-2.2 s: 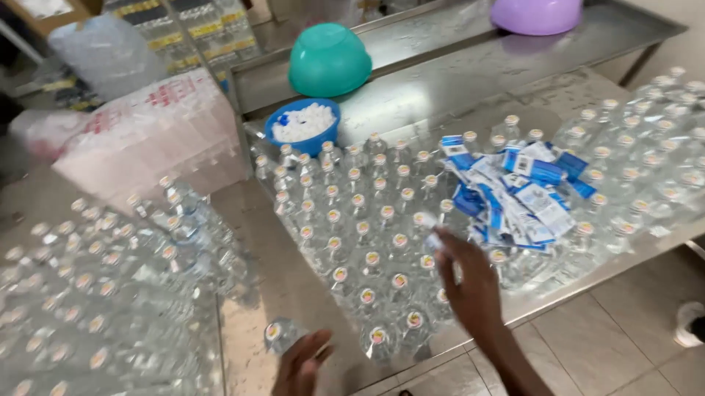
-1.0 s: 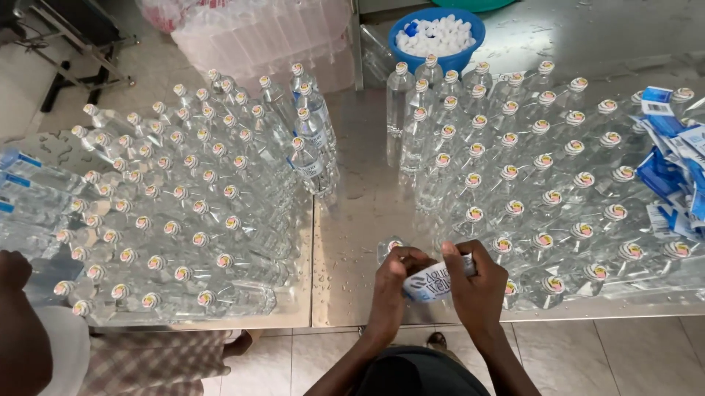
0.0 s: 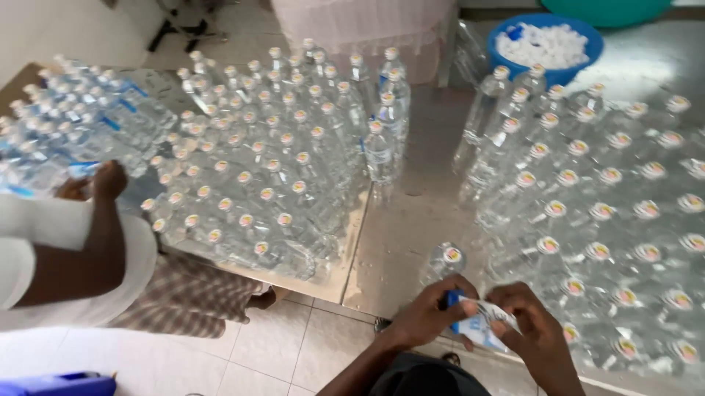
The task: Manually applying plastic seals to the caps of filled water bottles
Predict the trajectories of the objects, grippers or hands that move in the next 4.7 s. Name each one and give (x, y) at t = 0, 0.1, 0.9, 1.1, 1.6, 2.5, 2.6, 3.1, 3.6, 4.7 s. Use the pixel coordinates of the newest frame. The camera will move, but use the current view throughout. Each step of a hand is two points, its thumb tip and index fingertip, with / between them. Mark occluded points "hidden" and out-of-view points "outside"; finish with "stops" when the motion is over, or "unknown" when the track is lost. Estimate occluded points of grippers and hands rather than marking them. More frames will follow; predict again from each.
clear capped water bottle: (444, 264) (444, 264) (444, 264) (444, 264) (444, 264) (450, 259) (450, 258) (452, 259) (450, 260) (412, 244)
blue and white plastic label sleeve: (480, 322) (477, 327) (457, 254) (457, 249) (455, 256) (453, 251) (454, 251) (455, 256) (452, 257) (408, 245)
left hand: (475, 306)/(475, 304) (472, 307)/(471, 315) (445, 248)/(460, 243) (433, 240)/(453, 232) (437, 248)/(451, 241) (434, 251)/(444, 241) (435, 250)/(440, 238) (436, 261)/(441, 236) (425, 263)/(429, 251) (421, 266)/(400, 232)
right hand: (495, 321)/(503, 313) (499, 322)/(504, 314) (459, 273)/(463, 270) (459, 273)/(464, 270) (459, 285)/(462, 280) (461, 278)/(461, 271) (465, 277)/(463, 270) (471, 269)/(471, 248) (474, 270)/(472, 251) (426, 238)/(440, 225)

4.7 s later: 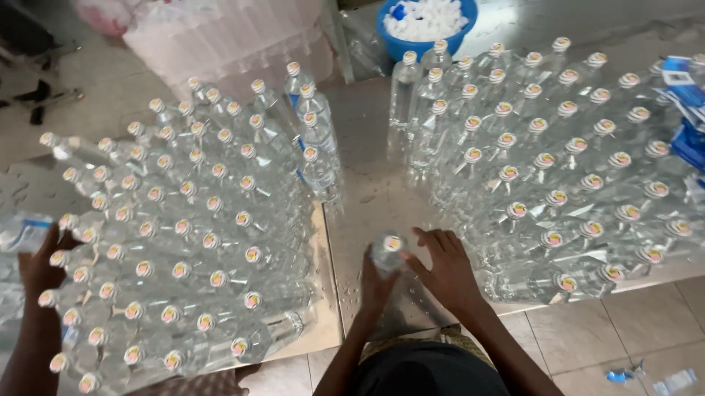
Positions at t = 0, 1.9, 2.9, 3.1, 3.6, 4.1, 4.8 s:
clear capped water bottle: (388, 253) (325, 199) stops
blue and white plastic label sleeve: (386, 256) (328, 204) stops
blue and white plastic label sleeve: hidden outside (517, 325) (524, 319) (540, 306) (519, 317) (502, 333)
left hand: (404, 269)/(370, 244) (391, 272)/(387, 251) (503, 269)/(508, 308) (508, 285)/(516, 293) (531, 302)/(513, 280) (515, 306)/(492, 296) (508, 307)/(488, 326)
right hand: (408, 251)/(415, 232) outside (509, 354)/(531, 362) (503, 306)/(515, 321) (549, 261)/(556, 287) (524, 282)/(519, 280) (516, 323)/(520, 324)

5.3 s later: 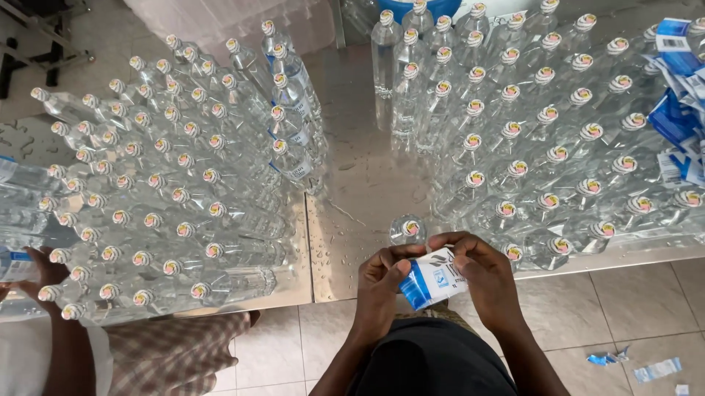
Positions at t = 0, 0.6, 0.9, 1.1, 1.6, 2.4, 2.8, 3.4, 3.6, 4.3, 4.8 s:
blue and white plastic label sleeve: (432, 278) (423, 288) (434, 285) (432, 289) (421, 278) (413, 225) stops
left hand: (407, 261)/(395, 280) (401, 262)/(397, 279) (405, 255)/(394, 279) (396, 252)/(402, 269) (392, 248)/(397, 241) (417, 223)/(411, 223) (405, 222)/(408, 208) (395, 218)/(406, 205) (395, 226)/(405, 201) (394, 233)/(397, 204) (402, 245)/(398, 210)
right hand: (457, 259)/(457, 268) (449, 259)/(446, 264) (466, 263)/(465, 261) (462, 260)/(465, 262) (442, 265)/(429, 236) (421, 247)/(423, 248) (415, 260)/(412, 252) (408, 256)/(407, 252) (406, 256)/(407, 250) (416, 248)/(417, 243) (425, 242)/(429, 231)

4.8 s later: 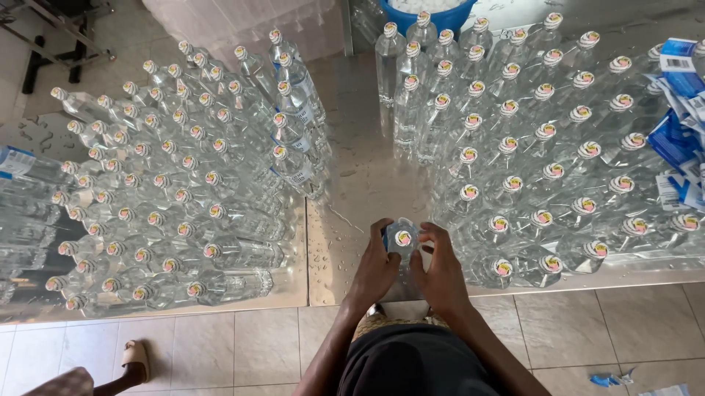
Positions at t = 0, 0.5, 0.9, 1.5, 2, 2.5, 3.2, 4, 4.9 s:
clear capped water bottle: (402, 241) (405, 238) (408, 243) (404, 235) (398, 225) (400, 228) stops
left hand: (392, 254)/(391, 219) (394, 253)/(386, 214) (388, 227)/(395, 214) (386, 227)/(394, 211) (387, 245)/(391, 211) (387, 236)/(391, 213) (390, 227)/(397, 214) (391, 221)/(400, 215) (385, 241)/(391, 215)
right hand: (416, 252)/(420, 241) (420, 251)/(417, 222) (419, 238)/(413, 214) (418, 227)/(412, 212) (419, 238)/(416, 213) (421, 238)/(415, 216) (430, 235)/(424, 218) (425, 234)/(416, 215) (424, 247)/(421, 218)

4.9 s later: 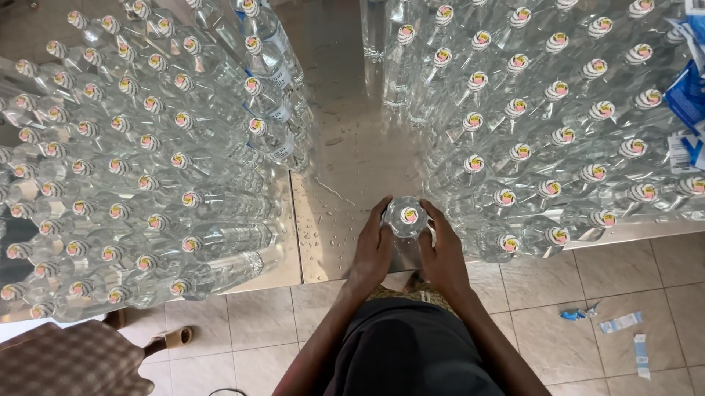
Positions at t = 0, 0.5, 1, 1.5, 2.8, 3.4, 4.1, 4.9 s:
clear capped water bottle: (407, 219) (405, 218) (406, 218) (407, 218) (403, 223) (406, 222) (280, 182) hidden
blue and white plastic label sleeve: (407, 219) (406, 218) (407, 218) (408, 219) (403, 225) (400, 222) (284, 185) hidden
left hand: (384, 224)/(389, 195) (382, 218)/(387, 195) (384, 211)/(391, 192) (385, 210)/(395, 195) (403, 246)/(390, 200) (403, 242)/(391, 201) (298, 195)/(269, 174) unknown
right hand: (427, 229)/(422, 197) (429, 222)/(422, 198) (429, 218)/(421, 196) (431, 219)/(421, 198) (432, 220)/(421, 201) (432, 223)/(425, 206) (449, 171)/(475, 155) (420, 214)/(427, 216)

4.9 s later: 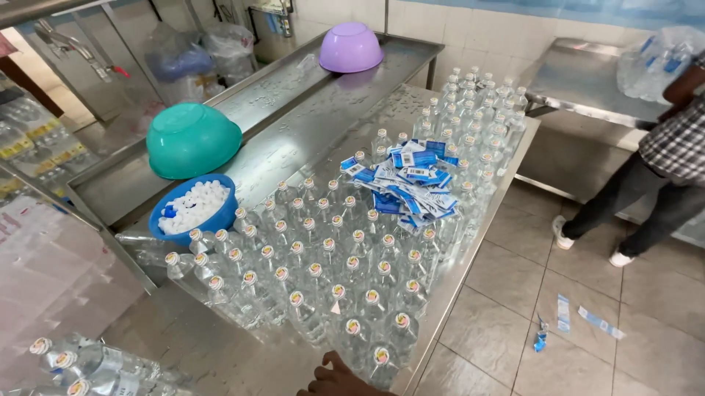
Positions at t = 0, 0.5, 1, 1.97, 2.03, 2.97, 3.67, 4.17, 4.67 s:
blue and white plastic label sleeve: hidden (446, 198) (438, 228) outside outside outside outside outside outside
right hand: outside/(308, 394) (447, 210)/(437, 200) (436, 238)/(431, 228) outside outside (327, 359)/(325, 360) outside/(354, 392) outside outside

